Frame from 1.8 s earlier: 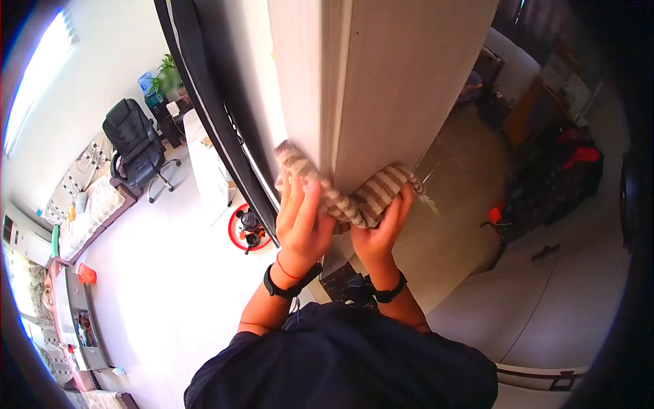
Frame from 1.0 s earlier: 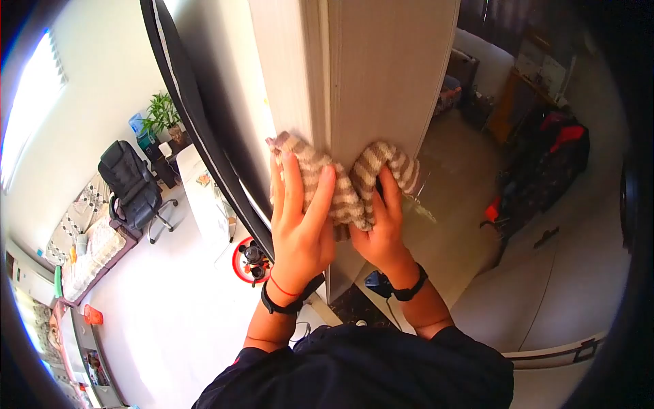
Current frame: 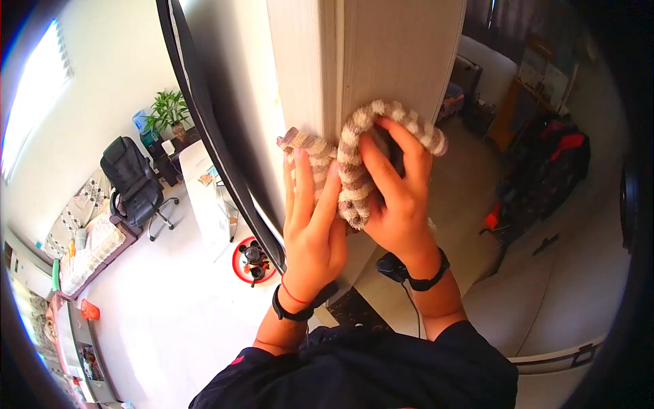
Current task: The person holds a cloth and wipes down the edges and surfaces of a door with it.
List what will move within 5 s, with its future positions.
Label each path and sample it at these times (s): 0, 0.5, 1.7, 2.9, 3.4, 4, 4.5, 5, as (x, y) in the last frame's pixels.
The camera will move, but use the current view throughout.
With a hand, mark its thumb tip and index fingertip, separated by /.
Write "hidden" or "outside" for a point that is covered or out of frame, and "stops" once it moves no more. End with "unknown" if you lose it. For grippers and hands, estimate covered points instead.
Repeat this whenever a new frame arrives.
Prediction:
brown and cream striped cloth: (352, 164) (348, 162) (351, 133) (387, 146) (393, 145) (385, 164) (356, 189) (361, 200)
left hand: (329, 210)/(336, 165) (343, 211)/(341, 169) (344, 198)/(337, 150) (379, 195)/(366, 152) (389, 184)/(390, 143) (361, 192)/(358, 159) (349, 209)/(305, 175) (348, 237)/(328, 202)
right hand: (351, 179)/(353, 135) (375, 167)/(359, 125) (375, 140)/(364, 85) (397, 139)/(423, 96) (395, 141)/(414, 114) (381, 171)/(412, 129) (347, 193)/(374, 136) (387, 186)/(410, 162)

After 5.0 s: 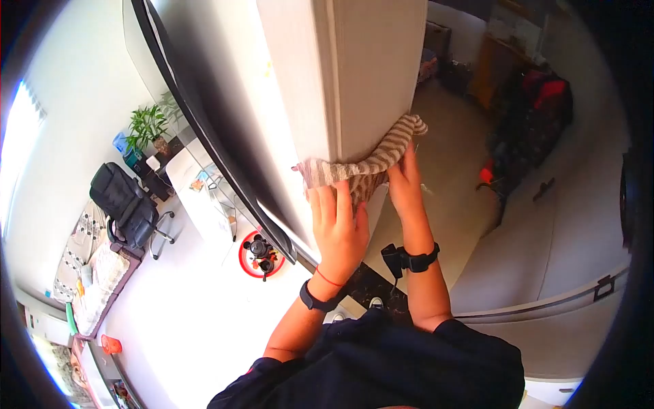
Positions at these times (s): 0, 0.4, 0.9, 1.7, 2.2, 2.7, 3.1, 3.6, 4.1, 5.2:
brown and cream striped cloth: (363, 169) (364, 135) (363, 161) (363, 197) (364, 184) (350, 138) (371, 176) (368, 172) (358, 203) (355, 225)
left hand: (358, 205)/(335, 174) (362, 170)/(318, 144) (369, 182)/(313, 167) (349, 208)/(332, 193) (348, 200)/(324, 178) (356, 194)/(332, 171) (372, 200)/(349, 181) (366, 196)/(360, 176) (353, 209)/(330, 198) (344, 239)/(332, 225)
right hand: (384, 152)/(401, 127) (382, 119)/(412, 79) (373, 156)/(401, 115) (361, 198)/(377, 159) (360, 180)/(372, 140) (353, 178)/(345, 139) (372, 176)/(397, 140) (381, 160)/(401, 132) (354, 205)/(361, 168) (354, 220)/(369, 187)

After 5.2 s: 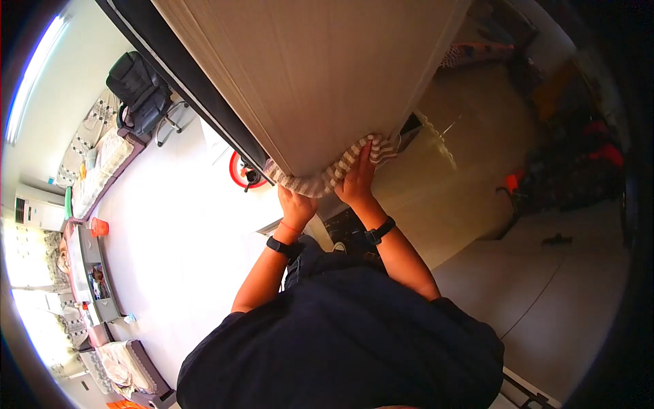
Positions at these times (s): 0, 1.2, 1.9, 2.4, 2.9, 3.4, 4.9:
brown and cream striped cloth: (329, 177) (314, 157) (300, 178) (293, 174) (237, 87) hidden hidden
left hand: (315, 187)/(304, 168) (298, 169)/(270, 144) (311, 178)/(284, 145) (297, 180)/(279, 151) (225, 133)/(189, 68) unknown
right hand: (331, 170)/(359, 141) (313, 171)/(353, 130) (299, 180)/(330, 151) (297, 179)/(317, 154) (280, 104)/(324, 14) unknown

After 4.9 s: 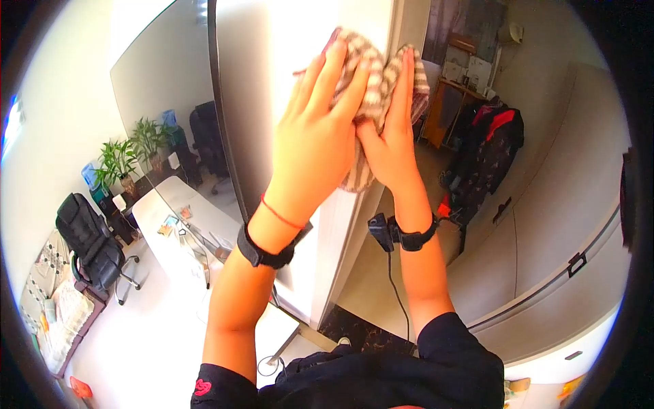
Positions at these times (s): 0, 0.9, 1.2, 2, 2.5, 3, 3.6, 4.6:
brown and cream striped cloth: (373, 92) (373, 101) (355, 167) (348, 218) (351, 245) (340, 258) (332, 252) (294, 328)
left hand: (349, 112)/(365, 70) (367, 122)/(372, 81) (342, 194)/(342, 154) (355, 229)/(336, 206) (345, 244)/(315, 236) (338, 264)/(309, 259) (331, 265)/(307, 259) (290, 337)/(289, 336)
right hand: (361, 111)/(404, 53) (348, 129)/(399, 75) (340, 185)/(385, 141) (346, 222)/(371, 187) (347, 250)/(364, 212) (342, 265)/(360, 229) (334, 252)/(345, 232) (299, 326)/(295, 320)

